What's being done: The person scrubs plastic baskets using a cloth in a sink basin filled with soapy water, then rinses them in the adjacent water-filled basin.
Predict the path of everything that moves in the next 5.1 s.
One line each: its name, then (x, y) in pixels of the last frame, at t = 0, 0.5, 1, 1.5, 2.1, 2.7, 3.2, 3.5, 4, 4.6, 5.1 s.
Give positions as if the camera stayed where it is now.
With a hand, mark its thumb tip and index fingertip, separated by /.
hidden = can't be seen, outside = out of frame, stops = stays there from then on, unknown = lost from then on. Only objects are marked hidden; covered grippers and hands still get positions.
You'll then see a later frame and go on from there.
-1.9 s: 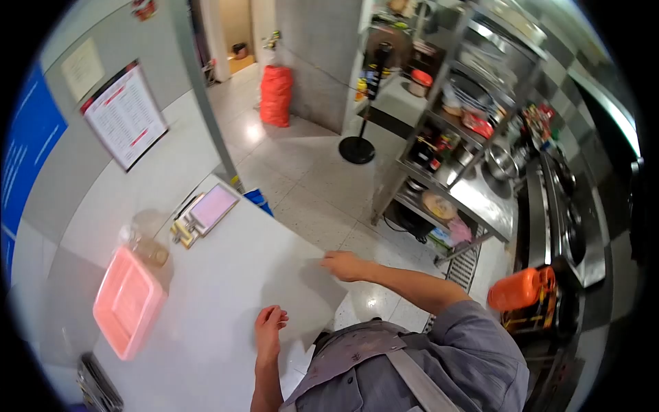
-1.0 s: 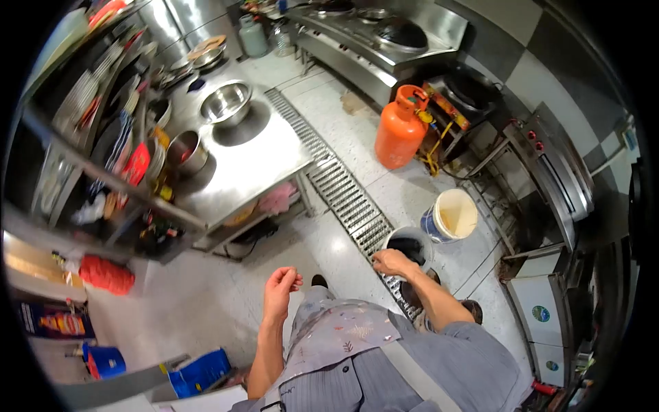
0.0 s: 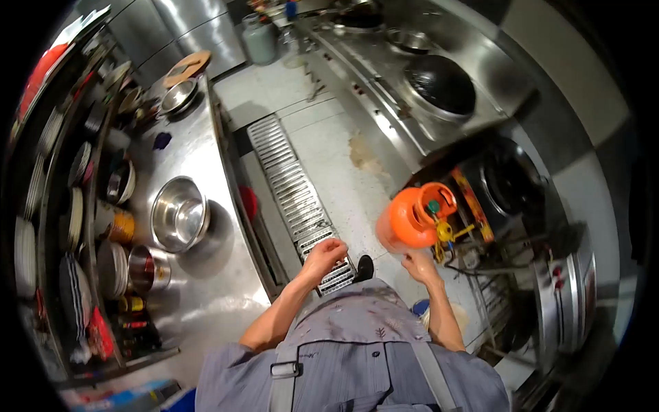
left hand: (345, 249)/(346, 250) (318, 158)/(320, 161) (298, 53)/(299, 58) (258, 29)/(258, 32) (218, 21)/(217, 24) (188, 37)/(188, 39) (165, 46)/(165, 48) (150, 60)/(151, 62) (120, 76)/(120, 78) (97, 96)/(97, 99) (78, 139)/(75, 145)
right hand: (403, 262)/(405, 254) (350, 158)/(347, 157) (326, 67)/(327, 68) (271, 30)/(271, 32) (225, 18)/(224, 20) (191, 29)/(190, 31) (163, 42)/(162, 44) (149, 54)/(148, 56) (121, 75)/(120, 78) (96, 101)/(96, 105) (87, 116)/(86, 118)

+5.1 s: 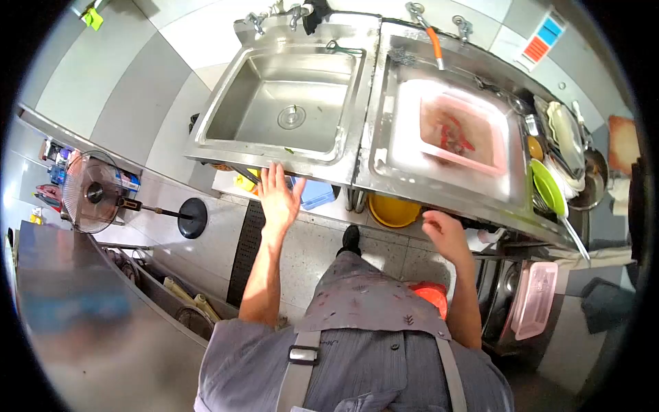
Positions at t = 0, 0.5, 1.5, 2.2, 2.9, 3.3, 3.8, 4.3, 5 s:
red and grey cloth: (451, 134) (451, 134) (451, 134) (436, 123) (449, 143) (446, 123) (443, 130) (456, 135) (455, 148)
left hand: (302, 181)/(278, 166) (307, 156)/(288, 142) (379, 118)/(376, 119) (423, 134)/(406, 133) (424, 142)/(406, 127) (420, 135)/(401, 127) (421, 143)/(405, 127) (419, 141)/(407, 127) (417, 139)/(411, 122)
right hand: (425, 227)/(426, 216) (404, 153)/(404, 148) (458, 141)/(456, 137) (426, 134)/(425, 130) (426, 145)/(430, 131) (451, 127)/(448, 117) (424, 136)/(424, 128) (455, 142)/(459, 129) (466, 163)/(456, 145)

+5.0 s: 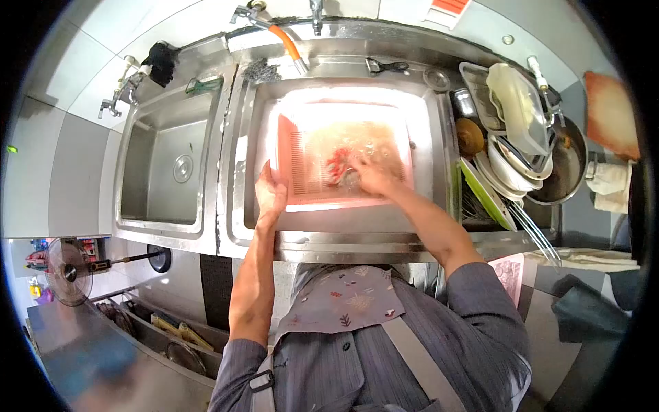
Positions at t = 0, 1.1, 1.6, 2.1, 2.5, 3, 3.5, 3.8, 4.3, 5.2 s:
red and grey cloth: (343, 167) (335, 132) (366, 121) (273, 167) (352, 188) (331, 187) (381, 178) (379, 132) (349, 165) (308, 158)
left hand: (281, 178)/(272, 159) (290, 176)/(279, 164) (287, 166)/(278, 160) (237, 165)/(267, 161) (279, 162)/(279, 165) (279, 163)/(277, 169) (277, 163)/(268, 164) (277, 166)/(271, 169) (279, 166)/(272, 172) (284, 169)/(274, 172)
right hand: (365, 179)/(350, 157) (353, 108)/(354, 108) (345, 108)/(345, 109) (272, 189)/(264, 186) (374, 189)/(375, 189) (292, 184)/(296, 180) (392, 151)/(392, 151) (387, 125)/(389, 118) (325, 179)/(319, 161) (300, 180)/(304, 162)

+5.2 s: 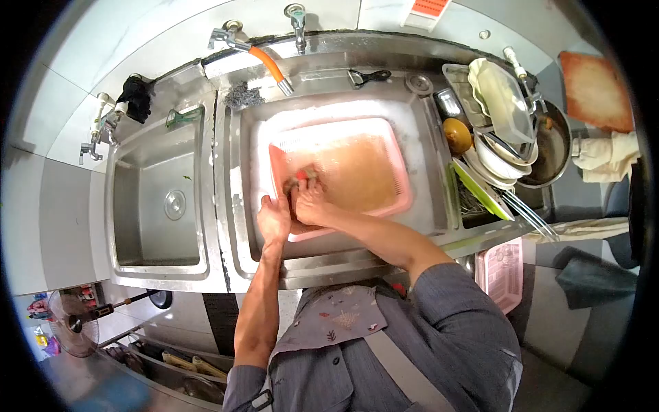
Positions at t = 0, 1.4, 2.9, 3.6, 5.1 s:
pink slotted plastic basket: (338, 175) (341, 181) (328, 168) (325, 165) (325, 161)
red and grey cloth: (303, 180) (343, 192) (350, 159) (322, 193) (298, 188)
left hand: (282, 196)/(271, 200) (285, 194)/(276, 202) (276, 189)/(270, 197) (270, 190)/(264, 197) (273, 184)/(267, 197)
right hand: (299, 203)/(298, 185) (328, 213)/(329, 195) (364, 167)/(357, 147) (323, 192)/(326, 187) (285, 196)/(289, 189)

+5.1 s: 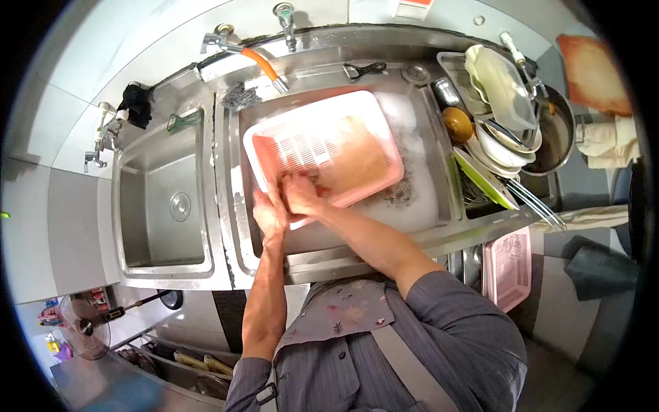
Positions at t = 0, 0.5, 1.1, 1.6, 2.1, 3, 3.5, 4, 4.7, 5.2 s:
pink slotted plastic basket: (323, 156) (322, 160) (321, 152) (314, 139) (306, 150) (319, 177) (315, 175) (319, 179) (318, 183) (319, 186)
red and grey cloth: (299, 184) (381, 179) (381, 165) (383, 158) (381, 161) (337, 135) (333, 133) (327, 144) (334, 144) (328, 162)
left hand: (272, 181)/(267, 195) (275, 188)/(261, 194) (265, 176)/(252, 173) (239, 178)/(224, 177) (236, 189)/(227, 188) (262, 210)/(258, 201) (255, 210)/(249, 203) stops
right hand: (286, 192)/(289, 186) (384, 182)/(381, 178) (389, 161)/(396, 158) (389, 155)/(398, 147) (388, 157)/(394, 147) (341, 145)/(341, 131) (341, 139)/(339, 126) (340, 147)/(337, 134) (339, 148)/(339, 139) (331, 164)/(332, 159)

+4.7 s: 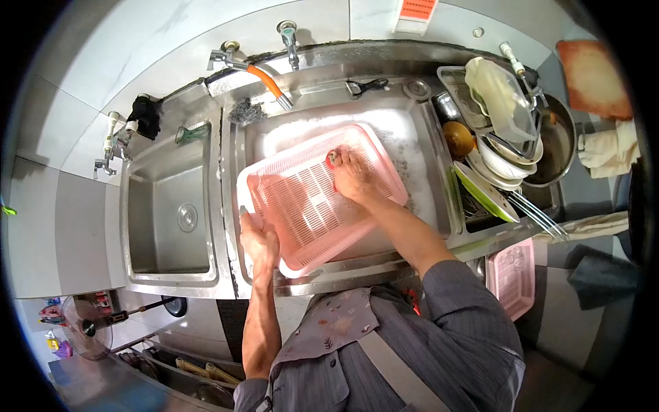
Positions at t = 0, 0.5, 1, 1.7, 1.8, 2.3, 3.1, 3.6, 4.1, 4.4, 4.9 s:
pink slotted plastic basket: (320, 198) (321, 201) (324, 199) (328, 196) (331, 195) (314, 176) (328, 184) (316, 211) (305, 205) (309, 195) (316, 196)
red and grey cloth: (337, 160) (330, 177) (327, 182) (319, 220) (298, 231) (358, 179) (420, 157) (377, 169) (363, 154) (329, 206) (368, 152)
left hand: (264, 223)/(255, 216) (261, 222)/(255, 215) (264, 221)/(258, 212) (264, 218)/(259, 206) (266, 217)/(259, 204) (241, 209)/(229, 205) (265, 236)/(266, 221) (250, 247)/(247, 237) (244, 235)/(241, 223) (250, 223)/(247, 210) (251, 216)/(252, 205)
right hand: (341, 164)/(341, 155) (333, 179)/(334, 175) (336, 189)/(338, 176) (321, 235)/(317, 222) (309, 245)/(307, 235) (359, 185)/(361, 178) (421, 157)/(427, 147) (382, 174)/(381, 167) (360, 158)/(358, 156) (303, 222)/(300, 211) (368, 153)/(367, 146)

